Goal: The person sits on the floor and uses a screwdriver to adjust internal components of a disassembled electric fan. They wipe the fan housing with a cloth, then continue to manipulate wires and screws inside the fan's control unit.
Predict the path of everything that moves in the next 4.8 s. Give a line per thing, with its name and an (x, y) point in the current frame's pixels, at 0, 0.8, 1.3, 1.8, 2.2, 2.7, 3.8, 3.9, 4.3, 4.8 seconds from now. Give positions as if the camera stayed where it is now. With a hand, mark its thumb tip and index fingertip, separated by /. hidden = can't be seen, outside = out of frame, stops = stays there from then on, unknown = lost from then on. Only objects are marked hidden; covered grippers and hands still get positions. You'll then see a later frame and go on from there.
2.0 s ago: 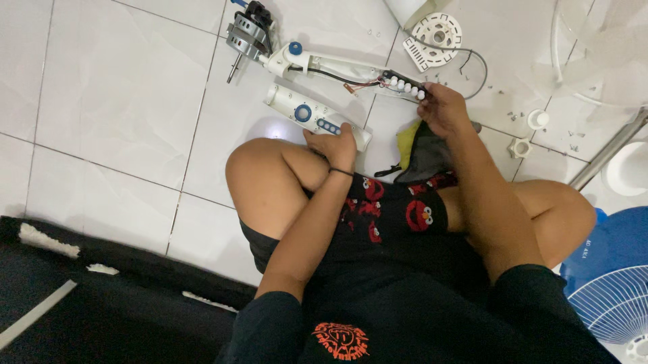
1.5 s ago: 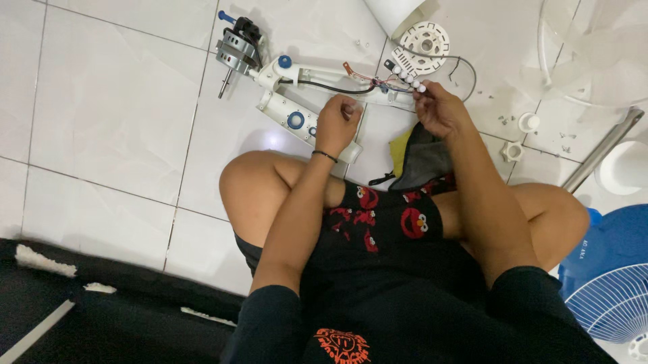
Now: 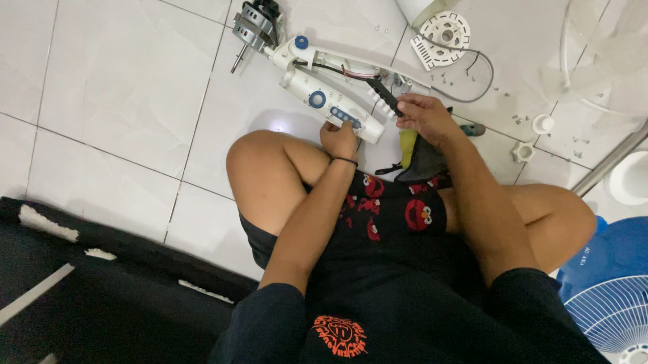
white fan control panel cover with blue dial: (331, 105) (361, 77) (361, 71) (360, 74) (357, 82) (350, 91) (353, 82) (351, 82) stops
black push-button switch block with wires: (385, 97) (385, 92) (379, 90) (376, 98) (371, 105) (366, 111) (371, 100) stops
left hand: (348, 121)/(334, 119) (366, 105)/(355, 83) (359, 98)/(359, 73) (361, 106)/(360, 81) (372, 96)/(365, 89) (367, 101)/(356, 96) (370, 97)/(361, 85) (370, 99)/(360, 86) (371, 99)/(360, 88) (367, 95)/(360, 86)
right hand: (403, 105)/(397, 103) (398, 111)/(397, 102) (388, 112)/(394, 102) (386, 120)/(391, 108) (386, 119)/(391, 108) (403, 104)/(406, 81) (389, 117)/(384, 104) (389, 119)/(383, 105) (390, 118)/(383, 108) (413, 112)/(415, 106)

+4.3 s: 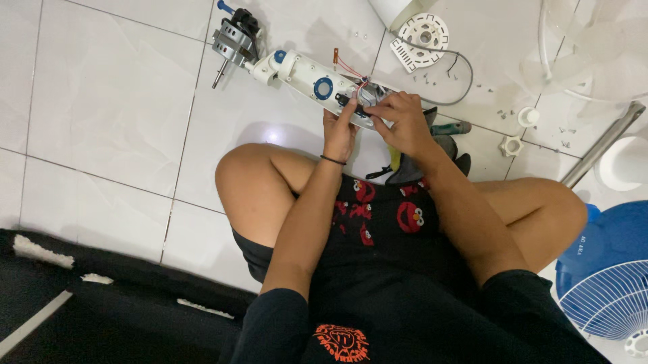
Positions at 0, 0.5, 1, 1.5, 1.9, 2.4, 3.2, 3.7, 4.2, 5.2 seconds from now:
white fan control panel cover with blue dial: (334, 93) (330, 92) (329, 93) (327, 95) (325, 97) (322, 97) (327, 100) (333, 114) stops
black push-button switch block with wires: (353, 106) (353, 104) (350, 105) (348, 107) (346, 110) (343, 111) (345, 117) (355, 118) hidden hidden
green-handled screwdriver: (450, 128) (450, 128) (451, 127) (449, 130) (475, 130) (456, 71) (402, 65) (409, 64) (429, 128) (421, 136)
left hand: (355, 103)/(344, 94) (351, 100)/(344, 92) (352, 101)/(340, 90) (351, 104)/(337, 94) (350, 104)/(335, 93) (346, 104)/(333, 99) (348, 107)/(339, 108) (332, 106)/(292, 119) (368, 106)/(376, 95) (360, 108)/(366, 101)
right hand: (374, 121)/(366, 112) (396, 114)/(398, 108) (454, 130)/(455, 120) (459, 142)/(448, 126) (494, 144)/(496, 128) (470, 83)/(474, 80) (408, 75)/(418, 70) (418, 73)/(425, 68) (449, 135)/(445, 128) (437, 145)/(438, 136)

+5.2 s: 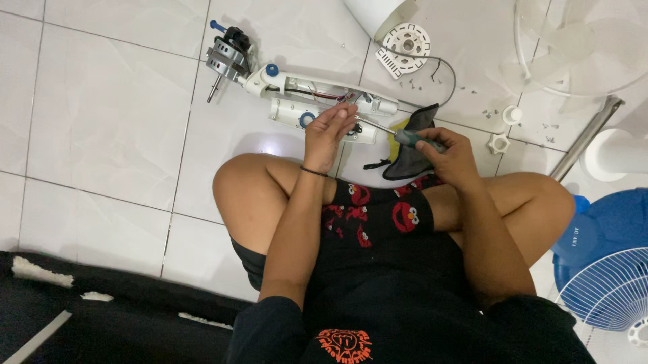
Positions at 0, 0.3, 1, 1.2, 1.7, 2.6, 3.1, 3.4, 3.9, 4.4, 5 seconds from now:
white fan control panel cover with blue dial: (318, 119) (318, 119) (318, 119) (318, 119) (322, 118) (319, 104) (320, 103) (321, 103) (322, 100) (317, 102) (321, 105)
green-handled screwdriver: (402, 136) (402, 136) (402, 134) (405, 129) (408, 126) (407, 124) (404, 127) (403, 128) (390, 124) (383, 120) (383, 119)
left hand: (343, 113)/(348, 106) (346, 116)/(353, 109) (349, 121)/(355, 109) (338, 124)/(338, 114) (342, 114)/(309, 125) (338, 110)/(325, 99) (337, 109)/(329, 101) (337, 110)/(331, 101) stops
right hand: (419, 145)/(419, 136) (420, 145)/(420, 136) (416, 147)/(421, 132) (420, 144)/(424, 129) (420, 139)/(426, 126) (420, 139)/(426, 127) (418, 141)/(423, 128) (417, 142)/(422, 129) (403, 138)/(409, 124) (398, 134)/(404, 120) (399, 132)/(405, 118)

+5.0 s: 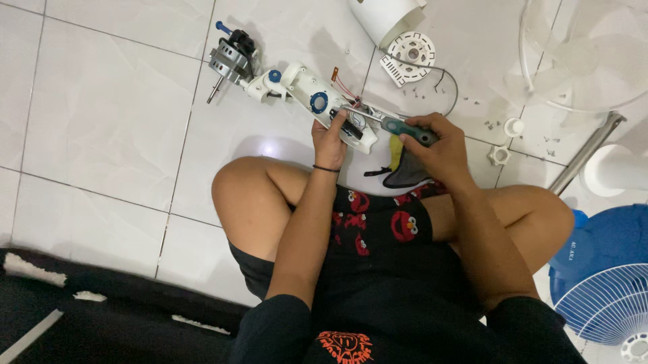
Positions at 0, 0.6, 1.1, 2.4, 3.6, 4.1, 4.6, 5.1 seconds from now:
left hand: (344, 112)/(339, 105) (351, 118)/(340, 106) (353, 118)/(343, 107) stops
right hand: (404, 138)/(411, 124) (399, 135)/(403, 117) (396, 136)/(400, 117) (389, 134)/(406, 132) (389, 150)/(403, 125) stops

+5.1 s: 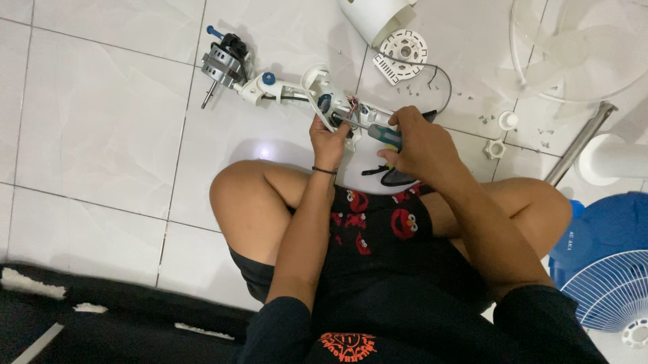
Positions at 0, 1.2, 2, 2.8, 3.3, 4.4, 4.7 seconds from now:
white fan control panel cover with blue dial: (328, 105) (331, 107) (323, 105) (324, 108) (318, 112) (314, 122) (321, 132)
black push-button switch block with wires: (341, 123) (341, 124) (343, 120) (344, 120) (338, 125) (333, 135) (338, 139)
green-handled screwdriver: (375, 130) (390, 128) (389, 117) (391, 118) (405, 105) (373, 76) (382, 81)
left hand: (348, 121)/(341, 106) (349, 120)/(335, 101) (347, 116)/(334, 104) (356, 125)/(343, 112) (352, 125)/(338, 111) (337, 131)/(321, 131) (324, 132)/(289, 143)
right hand: (381, 148)/(394, 127) (398, 142)/(412, 127) (367, 141)/(379, 141) (368, 141)/(380, 141) (391, 118)/(396, 123) (380, 94)/(391, 84) (391, 101)/(399, 89)

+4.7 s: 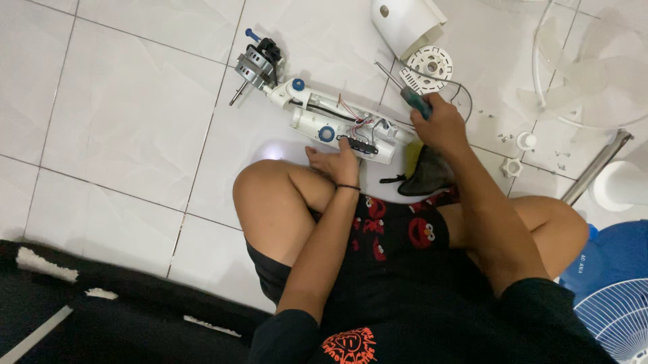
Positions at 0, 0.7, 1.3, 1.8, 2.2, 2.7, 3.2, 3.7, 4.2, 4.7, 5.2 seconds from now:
white fan control panel cover with blue dial: (341, 138) (345, 135) (345, 135) (345, 135) (345, 135) (345, 135) (345, 135) (345, 136) (339, 119) (351, 97) (355, 96)
black push-button switch block with wires: (359, 146) (367, 141) (367, 141) (367, 141) (367, 141) (367, 141) (367, 141) (370, 144) (366, 136) (372, 123) (373, 122)
green-handled screwdriver: (407, 93) (427, 177) (423, 174) (423, 174) (424, 174) (428, 165) (434, 160) (433, 160) (429, 160) (413, 166) (406, 165)
left hand: (344, 138)/(308, 146) (378, 149)/(381, 143) (375, 150)/(377, 144) (374, 149)/(377, 143) (375, 149)/(377, 145) (380, 151)/(379, 138) (349, 143)/(322, 147) (364, 141)/(341, 140) (354, 134)/(343, 127) (353, 121)/(351, 113) (359, 124)/(354, 110)
right hand: (415, 113)/(423, 102) (438, 195)/(436, 187) (434, 192)/(435, 182) (433, 193)/(435, 180) (433, 192)/(438, 174) (438, 184)/(441, 162) (441, 180)/(446, 158) (440, 179)/(444, 157) (438, 181)/(443, 160) (423, 182)/(427, 162) (417, 181)/(422, 162)

